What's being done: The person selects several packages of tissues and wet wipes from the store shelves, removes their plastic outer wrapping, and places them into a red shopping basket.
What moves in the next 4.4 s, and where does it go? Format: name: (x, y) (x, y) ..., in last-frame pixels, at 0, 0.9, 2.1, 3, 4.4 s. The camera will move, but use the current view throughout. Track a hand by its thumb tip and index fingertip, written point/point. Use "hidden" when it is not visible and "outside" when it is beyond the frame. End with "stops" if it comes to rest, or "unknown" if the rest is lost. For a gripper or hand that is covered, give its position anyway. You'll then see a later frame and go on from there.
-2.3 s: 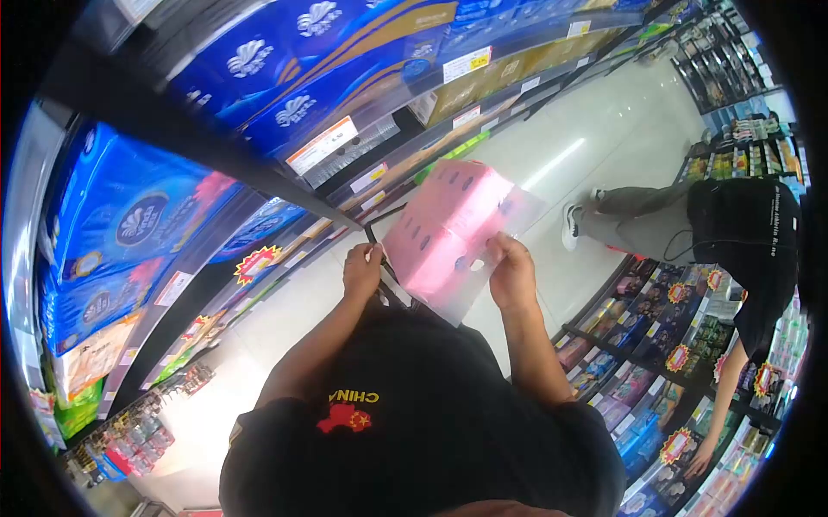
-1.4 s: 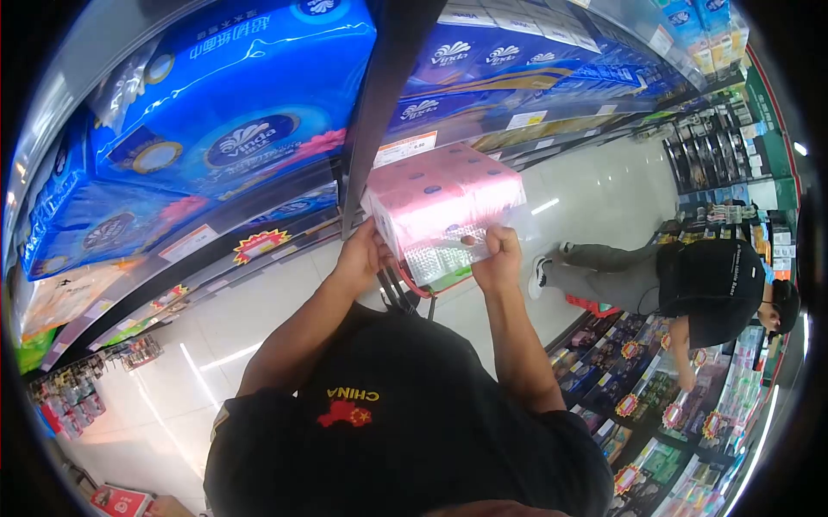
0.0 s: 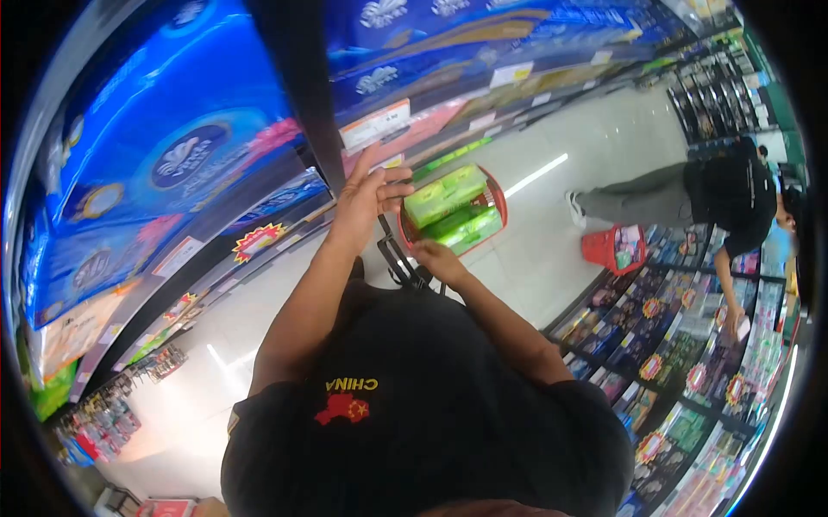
red wheeled shopping basket: (453, 213) (474, 215) (457, 214) (439, 259) (288, 342)
left hand: (378, 169)/(382, 146) (416, 255)/(403, 258) (393, 272)/(384, 278) (311, 351)/(308, 353) (250, 360)/(263, 367)
right hand: (416, 253)/(414, 251) (452, 284)/(451, 284) (392, 293)/(397, 288) (378, 342)/(392, 335) (262, 401)/(262, 384)

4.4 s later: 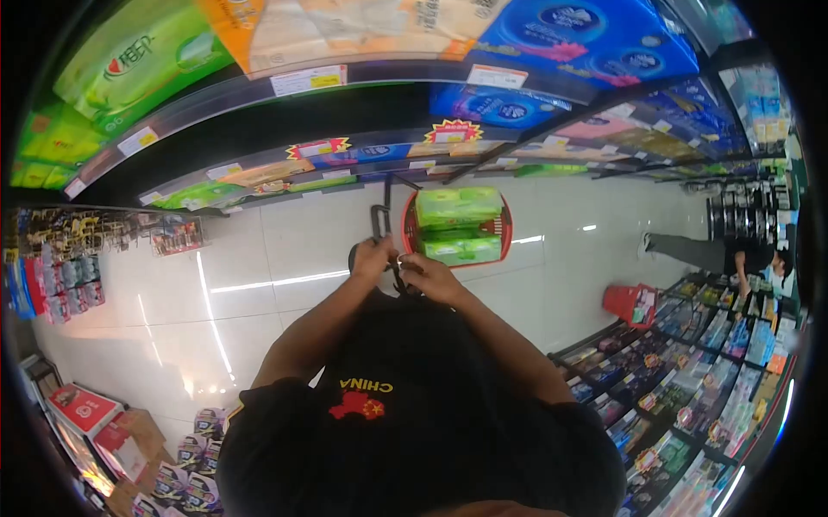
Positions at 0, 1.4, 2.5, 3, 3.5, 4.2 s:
red wheeled shopping basket: (457, 226) (361, 225) (430, 193) (439, 192) (428, 219) (351, 251)
light green tissue pack: (458, 204) (458, 204) (403, 193) (403, 219) (438, 218) (358, 169)
left hand: (388, 235)/(392, 249) (332, 248)/(329, 246) (357, 256)/(356, 251) (363, 247)/(365, 248) (354, 245)/(353, 246) (297, 224)/(301, 220)
right hand: (404, 274)/(404, 260) (398, 278)/(401, 283) (394, 207)/(389, 210) (392, 243)/(391, 242) (437, 232)/(431, 247) (417, 218)/(408, 244)

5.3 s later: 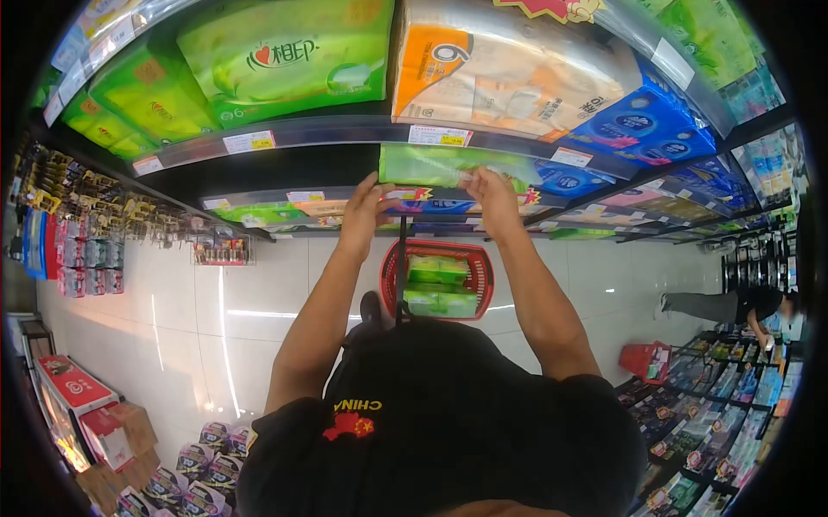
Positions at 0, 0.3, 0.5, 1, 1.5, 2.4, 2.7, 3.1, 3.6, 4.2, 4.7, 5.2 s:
red wheeled shopping basket: (437, 279) (437, 279) (437, 279) (443, 282) (456, 278) (485, 272) (456, 277) (382, 276) (347, 290) (332, 301) (319, 290) (341, 279)
left hand: (377, 188)/(378, 176) (386, 203)/(389, 197) (393, 238)/(393, 233) (406, 273)/(398, 268) (423, 284)/(415, 282) (413, 276)/(412, 282) (377, 273)/(378, 280) (310, 281)/(313, 285) (294, 289)/(296, 294) (339, 322)/(333, 305) (245, 323)/(247, 330) (247, 318)/(250, 323)
right hand: (482, 170)/(475, 178) (489, 158)/(480, 158) (487, 159)/(479, 158) (483, 171)/(475, 170) (467, 338)/(470, 339) (464, 321)/(465, 325) (486, 313)/(484, 316) (393, 325)/(396, 326) (405, 327)/(407, 330) (337, 328)/(339, 311) (371, 324)/(375, 323) (391, 323)/(394, 328)

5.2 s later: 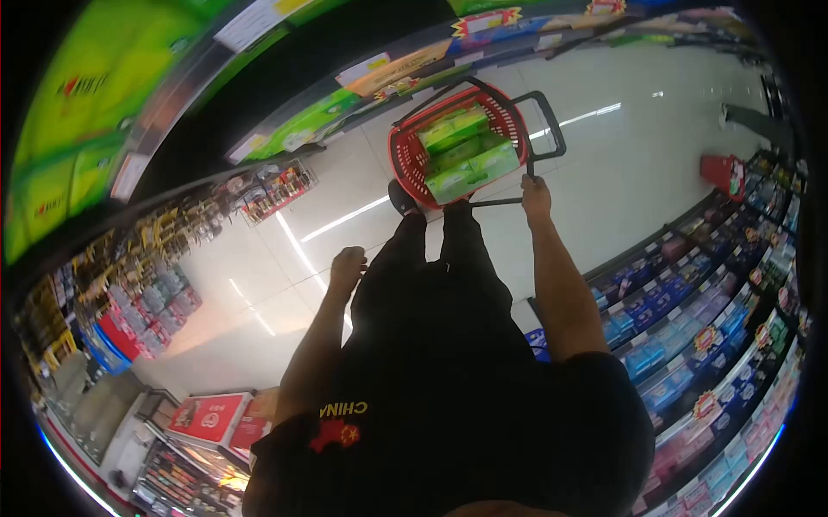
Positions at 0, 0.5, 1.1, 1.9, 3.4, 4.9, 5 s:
large green tissue pack with white circle: (472, 169) (472, 169) (472, 169) (501, 153) (366, 85) (238, 97) (231, 103)
left hand: (359, 249)/(364, 252) (395, 255)/(392, 267) (453, 229)/(446, 232) (454, 223)/(446, 225) (271, 170)/(276, 132) (162, 170)/(180, 157) (153, 173)/(168, 158)
right hand: (526, 176)/(526, 181) (535, 162)/(538, 167) (502, 170)/(500, 177) (493, 157)/(489, 167) (399, 181)/(405, 204) (283, 41)/(303, 30) (271, 43)/(293, 33)

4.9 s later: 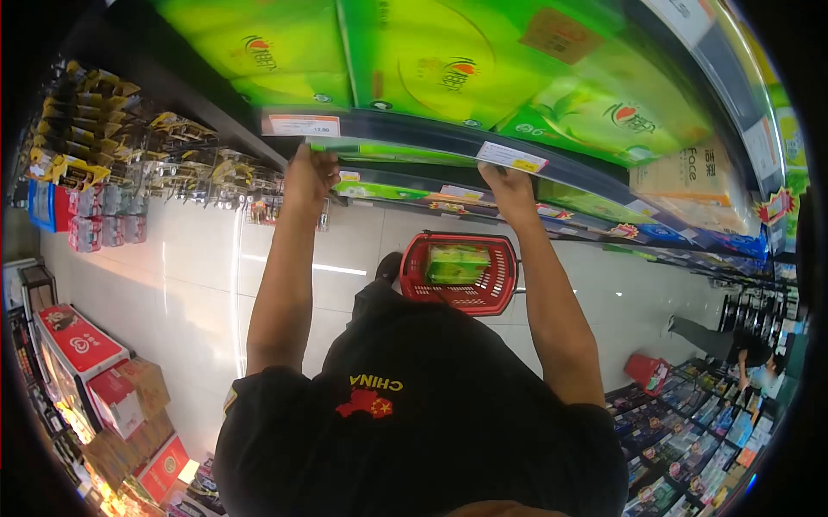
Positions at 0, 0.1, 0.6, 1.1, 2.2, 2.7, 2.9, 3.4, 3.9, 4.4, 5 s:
large green tissue pack with white circle: (404, 154) (398, 154) (378, 152) (377, 140) stops
green tissue pack with gold label: (457, 265) (457, 265) (457, 265) (457, 265) (457, 265) (457, 265) (457, 265) (462, 266) (455, 268) (486, 287) (497, 267)
left hand: (307, 141)/(326, 147) (300, 136)/(320, 139) (311, 160)/(315, 149) (361, 216)/(368, 213) (417, 254)/(410, 255) (426, 291)/(416, 291) (452, 281)/(442, 281) (475, 264)/(473, 255) (468, 264)/(463, 263) (499, 295)/(488, 295) (544, 312)/(536, 311)
right hand: (483, 167)/(486, 163) (476, 161)/(481, 159) (447, 152)/(454, 147) (445, 144)/(447, 145) (456, 336)/(455, 336) (454, 333)/(455, 331) (449, 339)/(453, 335) (458, 331)/(462, 327) (455, 331)/(460, 328) (459, 336)/(461, 336) (557, 299)/(527, 287)

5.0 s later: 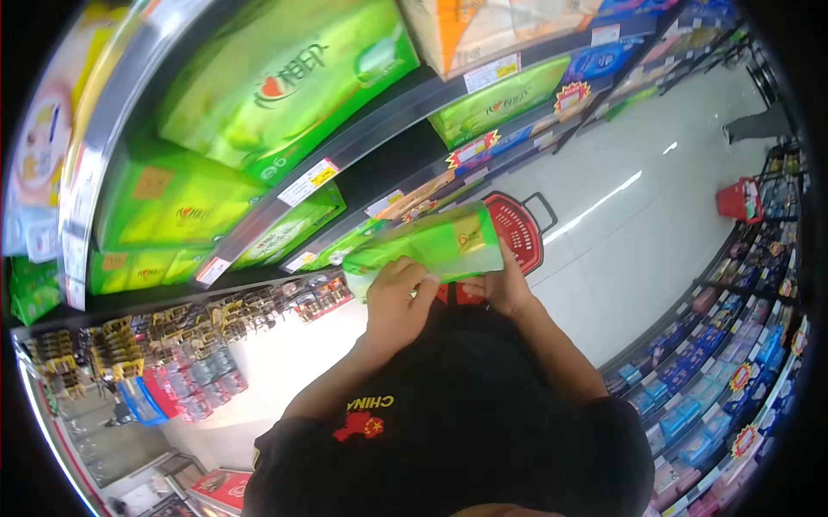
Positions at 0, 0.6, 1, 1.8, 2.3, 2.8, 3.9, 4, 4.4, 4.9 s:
green tissue pack with gold label: (424, 249) (384, 197) (387, 179) (394, 158) (387, 161) (383, 167) stops
green and yellow tissue pack: (179, 204) (179, 204) (179, 204) (179, 204) (179, 204) (179, 204) (168, 205) (166, 206) (153, 223) (152, 226)
left hand: (432, 278)/(426, 283) (379, 260)/(375, 257) (378, 222)/(370, 207) (379, 173)/(366, 148) (374, 210)/(356, 179) (250, 257)/(241, 243) (121, 245)/(88, 252) (126, 253)/(89, 257) (133, 285)/(98, 285) (137, 319)/(111, 320)
right hand: (502, 235)/(466, 245) (450, 183)/(418, 188) (444, 163)/(413, 173) (530, 301)/(532, 306) (517, 285)/(517, 286) (518, 283)/(518, 286) (457, 263)/(456, 264) (424, 250)/(423, 246) (205, 235)/(205, 197) (125, 230)/(120, 173)

